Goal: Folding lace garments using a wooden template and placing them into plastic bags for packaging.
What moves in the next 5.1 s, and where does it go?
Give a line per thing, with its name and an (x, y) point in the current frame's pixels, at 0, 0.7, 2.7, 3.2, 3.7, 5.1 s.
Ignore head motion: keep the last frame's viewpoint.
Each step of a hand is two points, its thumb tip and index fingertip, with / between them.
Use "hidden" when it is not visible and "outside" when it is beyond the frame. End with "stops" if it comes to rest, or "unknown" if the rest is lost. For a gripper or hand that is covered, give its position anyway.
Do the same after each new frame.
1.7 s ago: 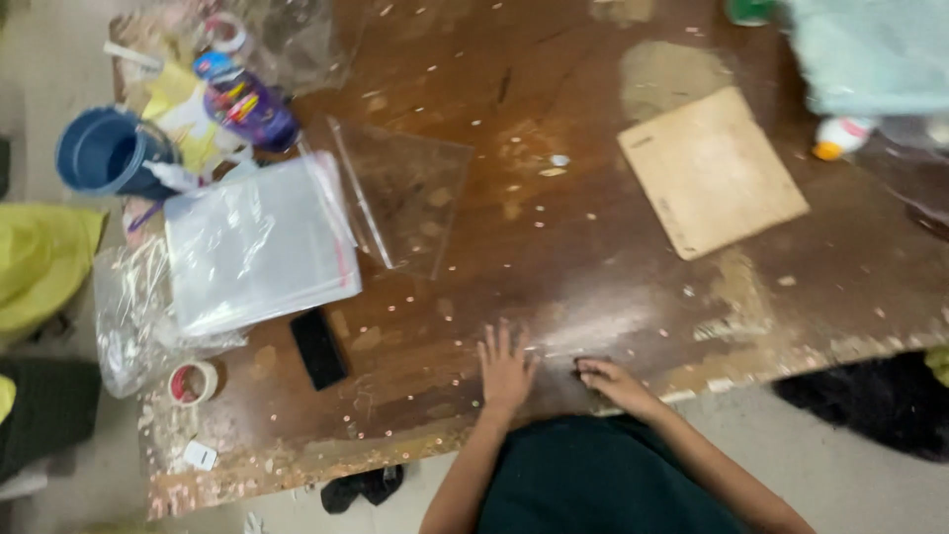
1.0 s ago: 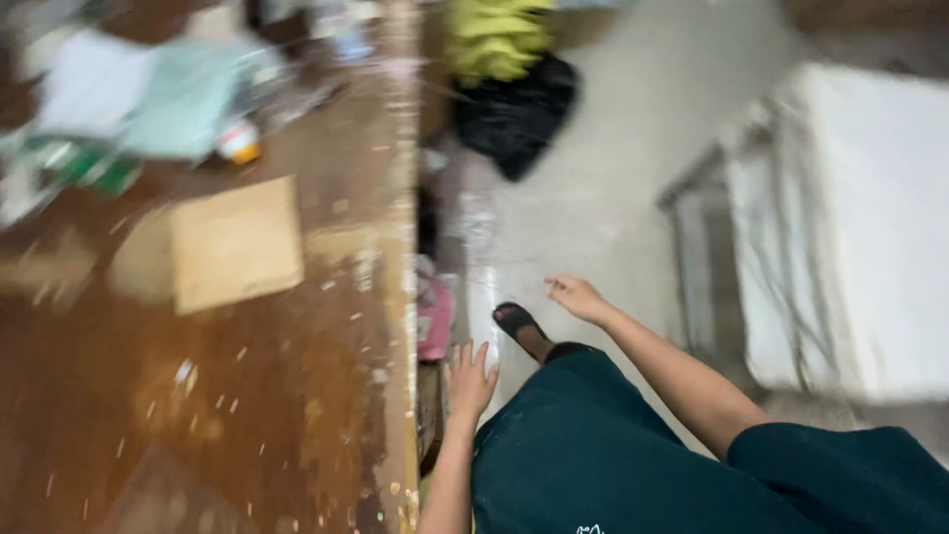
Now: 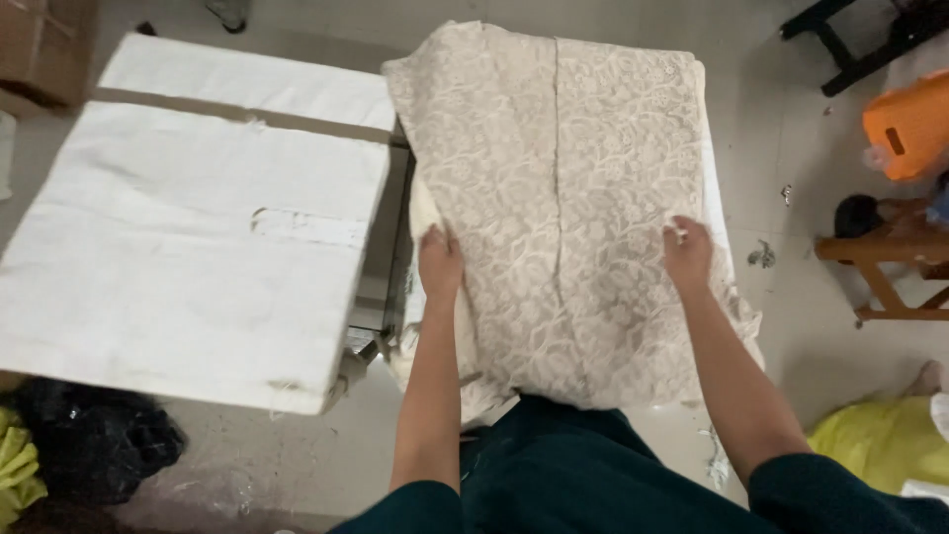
beige lace garment: (560, 215) (544, 285) (212, 140) (153, 170) (103, 194) (225, 197)
left hand: (451, 236)/(434, 224) (406, 261)/(410, 263) (148, 293)/(168, 317) unknown

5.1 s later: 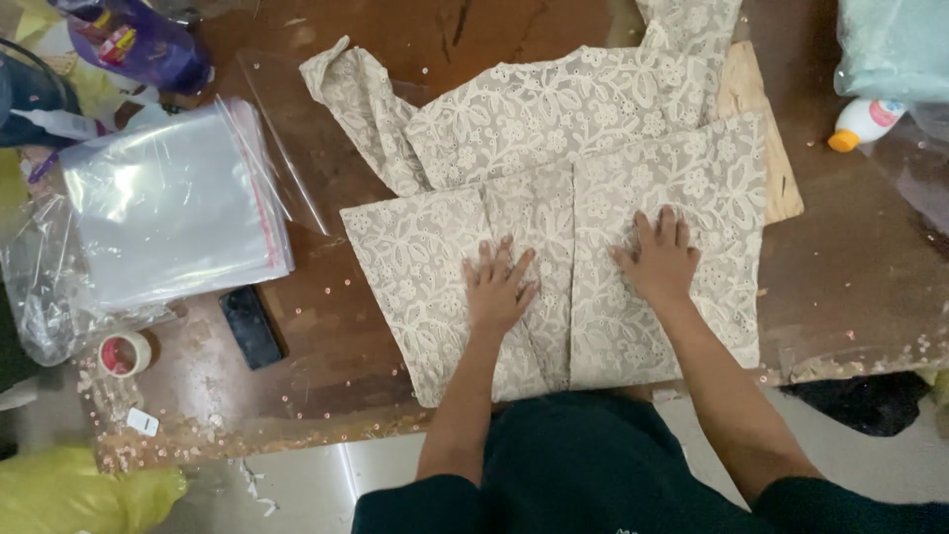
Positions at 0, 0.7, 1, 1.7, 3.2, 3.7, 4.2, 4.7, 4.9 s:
beige lace garment: (571, 223) (571, 223) (571, 223) (571, 223) (571, 223) (571, 223) (585, 231) (600, 227) (595, 223)
wooden template board: (759, 133) (737, 120) (853, 101) (546, 177) (529, 109) stops
left hand: (535, 282)/(532, 248) (527, 280)/(521, 244) (533, 293)/(531, 258) (493, 237)/(471, 213) (409, 379)/(378, 354) (278, 347)/(258, 328) (437, 391)/(436, 369) (476, 354)/(475, 341) (442, 363)/(403, 344)
right hand: (615, 248)/(640, 216) (745, 170)/(747, 197) (872, 141)/(901, 151) (614, 202)/(626, 196) (492, 278)/(497, 253) (346, 283)/(339, 261) (421, 244)/(413, 229) (501, 251)/(505, 223) (376, 241)/(381, 221)

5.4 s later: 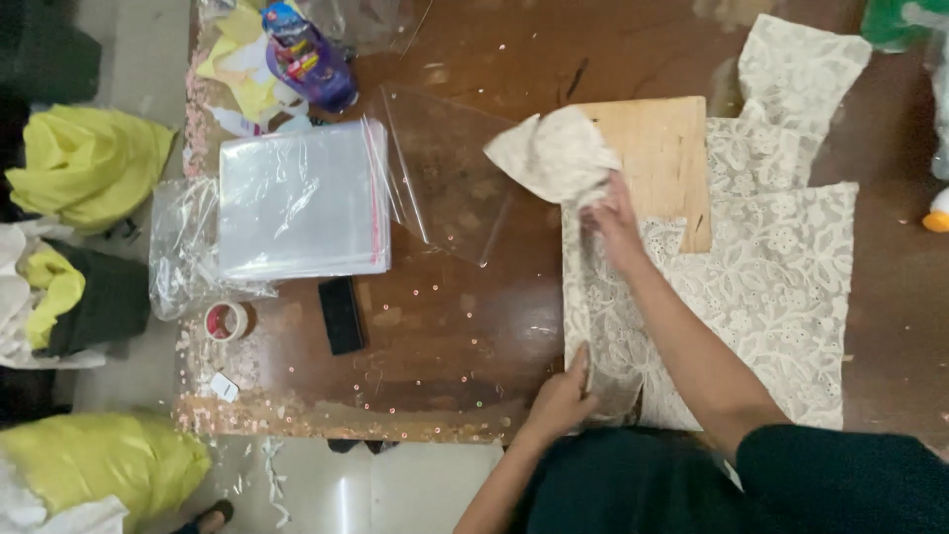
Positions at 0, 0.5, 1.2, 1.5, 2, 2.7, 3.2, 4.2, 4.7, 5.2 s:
beige lace garment: (697, 270) (711, 283) (701, 285) (699, 281) (665, 288) (667, 281) (659, 275) (667, 296) (663, 299) (645, 289)
left hand: (596, 400)/(587, 342) (644, 398)/(630, 352) (584, 417)/(589, 382) (579, 410)/(584, 384) (544, 416)/(556, 397) (561, 377)/(559, 360) (583, 432)/(602, 399) (583, 422)/(590, 402) (599, 387)/(609, 358) (576, 354)/(581, 338)
right hand: (593, 206)/(613, 170) (640, 430)/(638, 392) (630, 398)/(632, 392) (616, 391)/(625, 373) (597, 399)/(596, 396) (612, 237)/(616, 217) (815, 287)/(786, 282) (614, 416)/(628, 422) (794, 337)/(823, 336) (582, 316)/(612, 265)

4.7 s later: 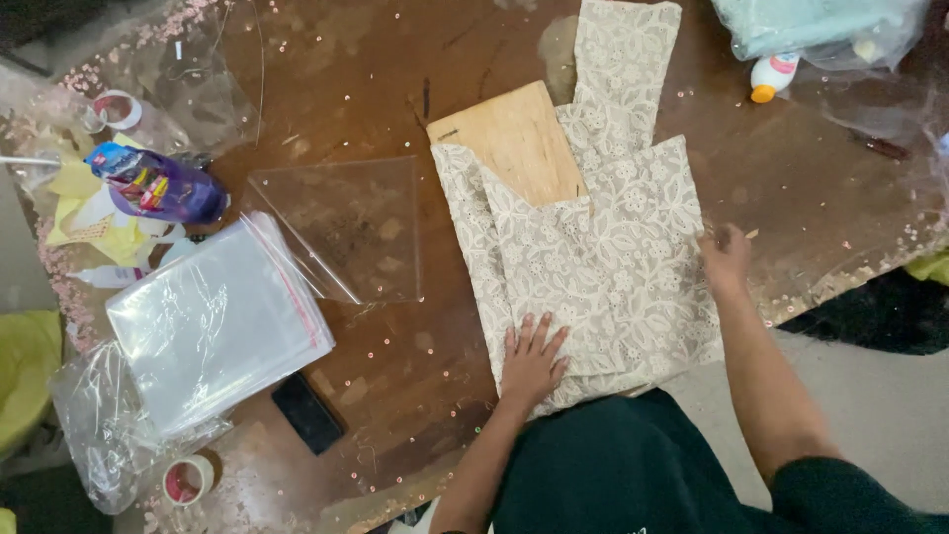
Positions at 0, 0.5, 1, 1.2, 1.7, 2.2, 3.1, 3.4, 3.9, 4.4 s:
beige lace garment: (593, 252) (567, 254) (557, 245) (563, 244) (556, 237) (531, 246) (519, 276) (501, 280) (509, 279) (502, 261)
left hand: (568, 358)/(566, 328) (533, 339)/(533, 322) (597, 340)/(596, 328) (624, 325)/(614, 303) (631, 313)/(612, 325) (567, 373)/(566, 373) (385, 312)/(371, 308) (404, 378)/(396, 375) (497, 230)/(457, 215) (560, 215)/(555, 195)
right hand: (703, 235)/(725, 223) (519, 304)/(525, 245) (592, 361)/(585, 361) (647, 278)/(636, 268) (642, 123)/(645, 128) (475, 285)/(469, 253) (537, 390)/(535, 356) (544, 382)/(538, 351) (499, 298)/(495, 271) (504, 252)/(504, 234)

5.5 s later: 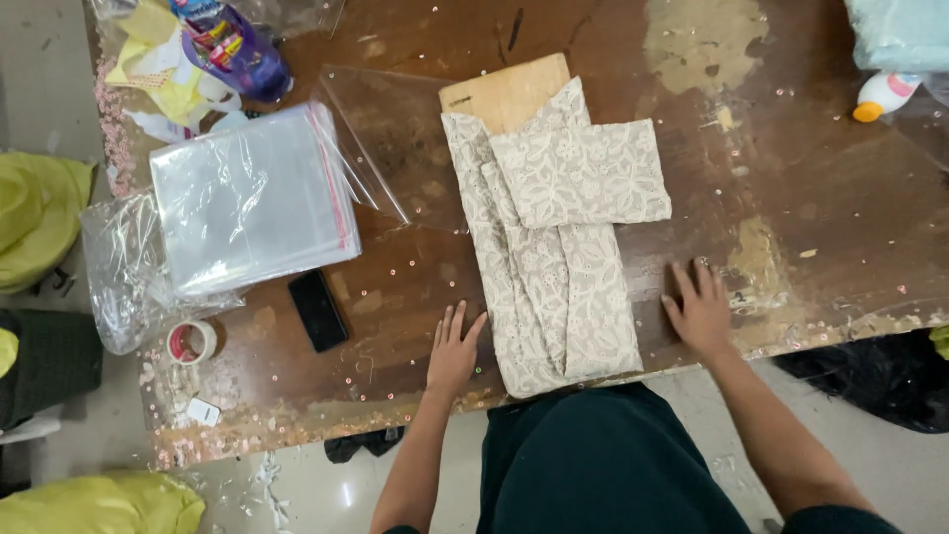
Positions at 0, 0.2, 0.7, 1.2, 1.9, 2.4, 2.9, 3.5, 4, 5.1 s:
beige lace garment: (552, 237) (552, 237) (532, 174) (510, 151) (556, 245) (554, 281) (574, 276) (574, 272) (589, 240) (579, 278)
wooden template board: (507, 96) (507, 96) (483, 107) (463, 106) (593, 335) (586, 357) (613, 349) (603, 358) (666, 323) (765, 176)
left hand: (471, 343)/(485, 314) (493, 334)/(515, 309) (463, 219)/(468, 223) (455, 202)/(450, 216) (473, 293)/(480, 285) (507, 331)/(488, 324) (529, 329)/(523, 319) (530, 328)/(521, 336) (561, 303)/(544, 313) (550, 328)/(515, 310)
right hand: (665, 296)/(673, 262) (628, 291)/(618, 247) (590, 176)/(600, 202) (559, 134)/(582, 143) (599, 179)/(600, 170) (574, 275)/(565, 247) (647, 269)/(656, 258) (664, 298)/(678, 291) (683, 355)/(685, 353) (600, 236)/(602, 218)

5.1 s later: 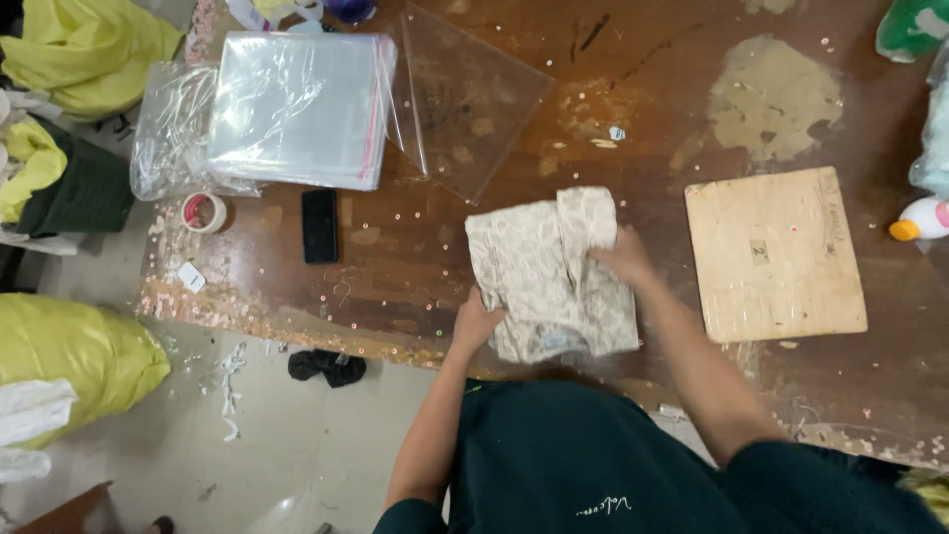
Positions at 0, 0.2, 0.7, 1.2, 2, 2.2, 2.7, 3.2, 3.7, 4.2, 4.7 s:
beige lace garment: (552, 277) (561, 296) (567, 265) (562, 246) (559, 310) (578, 335) (547, 301) (554, 300) (580, 316) (547, 295) (558, 302)
clear plastic bag: (467, 104) (467, 104) (467, 104) (467, 93) (515, 200) (522, 227) (533, 242) (543, 251) (594, 321) (557, 293) (559, 293)
left hand: (506, 311)/(484, 286) (513, 316)/(491, 280) (558, 279)/(569, 275) (509, 132)/(510, 105) (526, 247)/(550, 254) (553, 312)/(579, 302) (582, 362)/(601, 350) (571, 382)/(584, 361) (545, 340)/(549, 345) (557, 273)/(558, 240) (548, 271)/(542, 247)
right hand: (589, 248)/(600, 234) (608, 281)/(633, 266) (557, 253)/(597, 247) (560, 233)/(589, 236) (561, 307)/(567, 283) (570, 326)/(587, 311) (569, 315)/(580, 311) (557, 301)/(580, 295) (565, 292)/(601, 277) (530, 290)/(561, 257) (504, 362)/(507, 344)

